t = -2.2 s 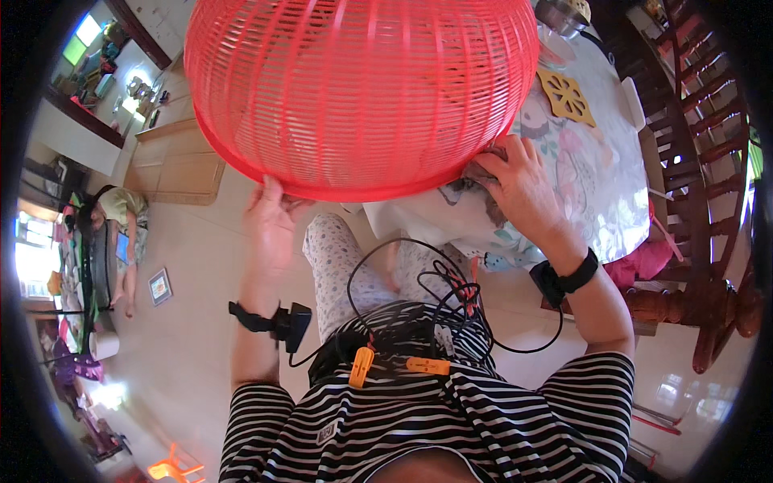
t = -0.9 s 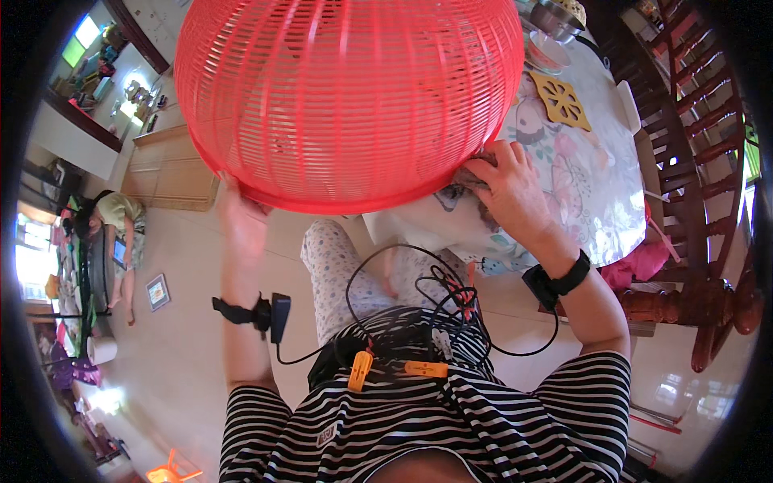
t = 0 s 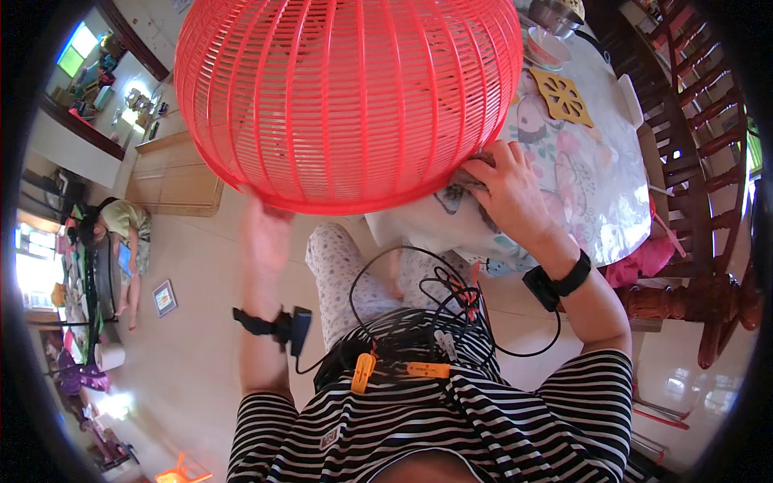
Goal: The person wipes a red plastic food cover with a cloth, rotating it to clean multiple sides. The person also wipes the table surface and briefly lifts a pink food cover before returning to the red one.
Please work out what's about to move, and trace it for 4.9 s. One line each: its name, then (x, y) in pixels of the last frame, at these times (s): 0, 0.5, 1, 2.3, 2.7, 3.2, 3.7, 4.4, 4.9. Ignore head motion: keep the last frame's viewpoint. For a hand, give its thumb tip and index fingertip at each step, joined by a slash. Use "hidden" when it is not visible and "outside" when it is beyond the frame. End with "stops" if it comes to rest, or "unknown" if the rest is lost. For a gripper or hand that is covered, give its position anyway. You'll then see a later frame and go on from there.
gray cleaning cloth: (471, 178) (470, 177) (471, 178) (469, 179) (466, 177) (466, 178) (515, 146) (440, 187) (453, 159)
left hand: (248, 193)/(265, 172) (219, 178)/(234, 162) (235, 183)/(250, 162) (268, 195)/(287, 174) (263, 187)/(286, 165) (246, 183)/(265, 165) (285, 189)/(291, 173) (302, 186)/(308, 168) (300, 187)/(307, 169)
right hand: (477, 189)/(466, 165) (473, 189)/(465, 167) (474, 191)/(467, 169) (473, 190)/(463, 166) (468, 192)/(461, 169) (470, 190)/(461, 167) (521, 123)/(520, 121) (457, 224)/(442, 184) (452, 195)/(440, 147)

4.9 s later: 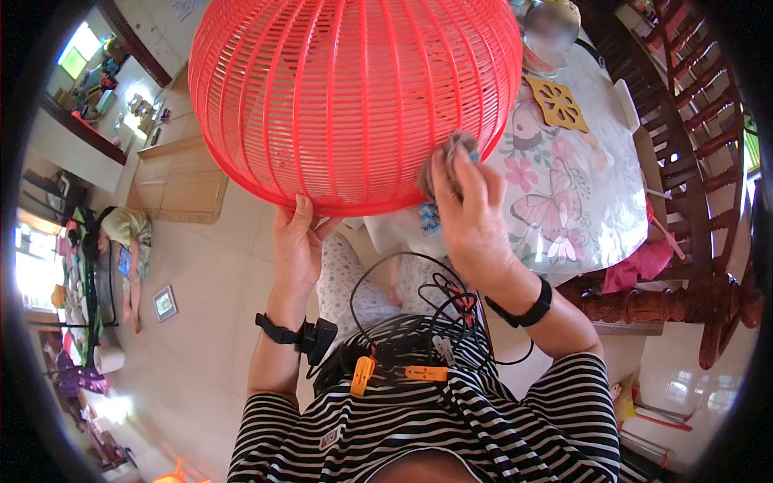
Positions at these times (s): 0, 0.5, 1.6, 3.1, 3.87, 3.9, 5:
red plastic food cover: (355, 89) (353, 88) (339, 91) (339, 97) (334, 97) (335, 96) (341, 90)
gray cleaning cloth: (447, 165) (436, 198) (459, 169) (428, 189) (436, 165) (437, 160) (454, 174)
left hand: (300, 194)/(306, 177) (295, 194)/(301, 177) (284, 198)/(309, 176) (260, 197)/(281, 178) (259, 197)/(279, 181) (259, 197)/(279, 181) (234, 181)/(255, 166)
right hand: (447, 201)/(434, 155) (442, 234)/(424, 200) (476, 192)/(454, 176) (440, 221)/(415, 188) (438, 204)/(427, 168) (440, 199)/(433, 162) (464, 176)/(472, 165)

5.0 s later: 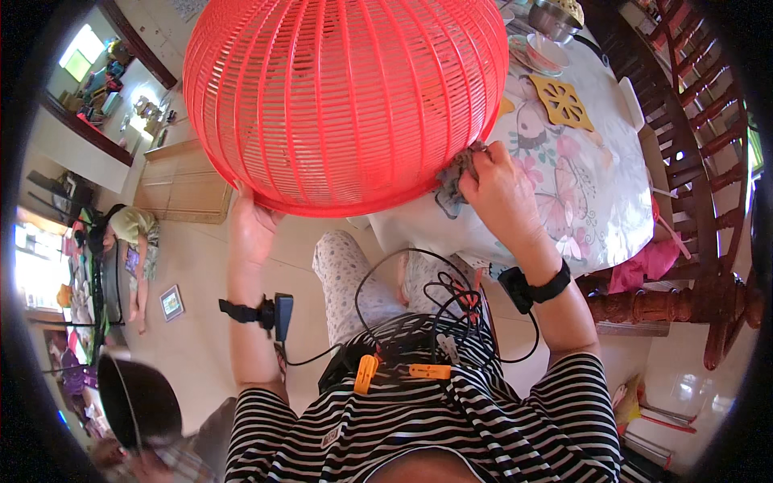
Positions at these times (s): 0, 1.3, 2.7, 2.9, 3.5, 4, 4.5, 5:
red plastic food cover: (345, 91) (351, 82) (362, 92) (358, 83) (364, 81) (356, 84) (359, 76) (373, 78)
gray cleaning cloth: (459, 173) (480, 180) (513, 166) (551, 120) (436, 150) (458, 15) (356, 196) (428, 3)
left hand: (241, 181)/(262, 166) (266, 194)/(292, 170) (222, 175)/(241, 158) (216, 178)/(236, 156) (232, 192)/(253, 167) (240, 193)/(259, 167) (243, 187)/(265, 157) (303, 205)/(329, 186)
right hand: (469, 175)/(477, 164) (478, 190)/(494, 167) (524, 172)/(514, 146) (545, 136)/(550, 104) (432, 187)/(428, 163) (459, 6)/outside (376, 227)/(349, 214) (438, 7)/outside

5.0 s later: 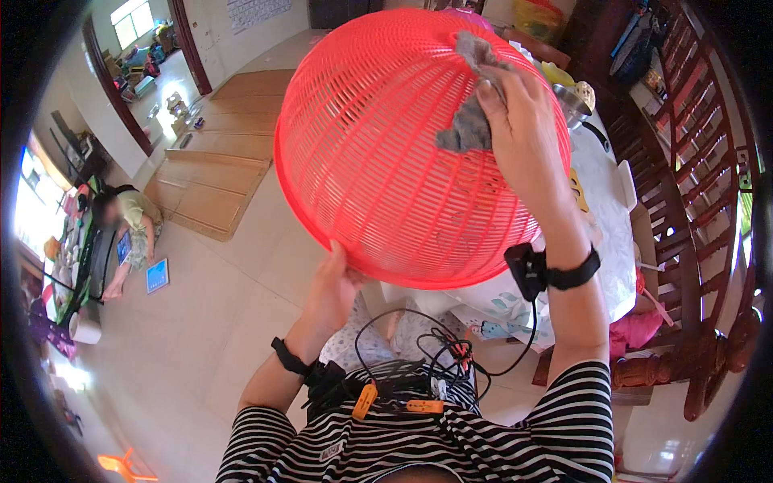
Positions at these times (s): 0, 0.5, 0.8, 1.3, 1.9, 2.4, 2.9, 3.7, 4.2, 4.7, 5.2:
red plastic food cover: (420, 149) (415, 147) (421, 136) (420, 146) (417, 154) (400, 145) (407, 149) (406, 160) (393, 158) (401, 159) (403, 146)
gray cleaning cloth: (476, 99) (437, 212) (450, 207) (523, 143) (428, 211) (509, 128) (514, 140) (505, 69) (422, 87) (379, 226) (420, 236)
left hand: (334, 241)/(357, 230) (394, 310)/(403, 299) (265, 196)/(301, 191) (273, 161)/(301, 145) (278, 207)/(302, 190) (273, 226)/(295, 211) (261, 157)/(285, 146) (276, 237)/(297, 217) (273, 241)/(292, 221) (273, 240)/(294, 219) (258, 183)/(290, 169)
right hand: (483, 104)/(487, 79) (457, 239)/(446, 217) (465, 239)/(453, 217) (526, 144)/(530, 121) (438, 247)/(419, 218) (512, 143)/(508, 111) (508, 162)/(505, 130) (493, 56)/(489, 40) (432, 108)/(420, 84) (416, 274)/(385, 247) (435, 261)/(426, 254)

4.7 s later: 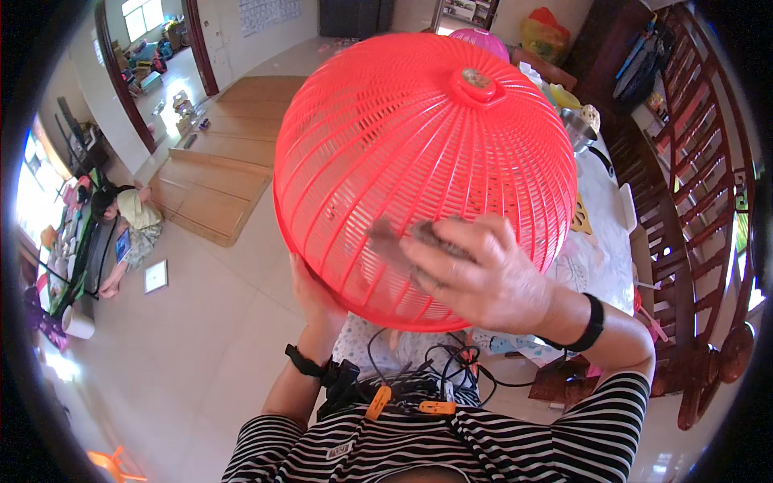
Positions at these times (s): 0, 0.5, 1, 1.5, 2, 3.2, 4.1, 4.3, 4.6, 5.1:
red plastic food cover: (424, 179) (431, 168) (441, 154) (458, 164) (456, 164) (436, 158) (443, 163) (455, 171) stops
gray cleaning cloth: (417, 248) (448, 257) (496, 235) (502, 104) (447, 225) (519, 136) (490, 252) (515, 127) (483, 136) (459, 270)
left hand: (293, 252)/(313, 231) (279, 192)/(311, 180) (309, 185)/(333, 175) (397, 266)/(414, 262) (413, 298)/(425, 296) (309, 204)/(327, 190) (319, 225)/(341, 215) (342, 239)/(365, 233) (349, 249)/(375, 250) (334, 261)/(363, 252)
right hand: (449, 294)/(423, 268) (461, 281)/(454, 274) (510, 246)/(505, 236) (493, 94)/(498, 81) (461, 258)/(447, 239) (524, 164)/(525, 144) (491, 269)/(488, 258) (514, 122)/(520, 99) (472, 180)/(482, 133) (460, 299)/(457, 293)

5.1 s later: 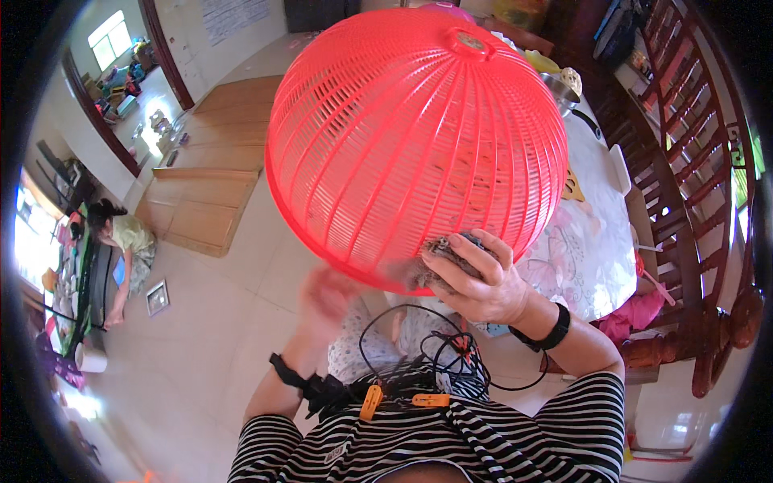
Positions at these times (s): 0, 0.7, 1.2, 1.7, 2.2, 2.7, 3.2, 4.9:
red plastic food cover: (417, 150) (422, 158) (407, 152) (388, 144) (407, 142) (410, 152) (415, 167) (393, 178)
gray cleaning cloth: (437, 258) (536, 129) (420, 243) (431, 236) (464, 146) (432, 255) (468, 267) (493, 273)
left hand: (311, 263)/(339, 250) (305, 214)/(332, 206) (291, 249)/(313, 238) (239, 183)/(268, 167) (335, 228)/(368, 216) (331, 231)/(377, 222) (321, 231)/(365, 224) (263, 227)/(279, 208)
right hand: (442, 289)/(437, 284) (529, 147)/(536, 124) (434, 273)/(428, 260) (441, 261)/(439, 254) (456, 178)/(451, 155) (413, 289)/(401, 273) (482, 289)/(474, 274) (487, 273)/(489, 261)

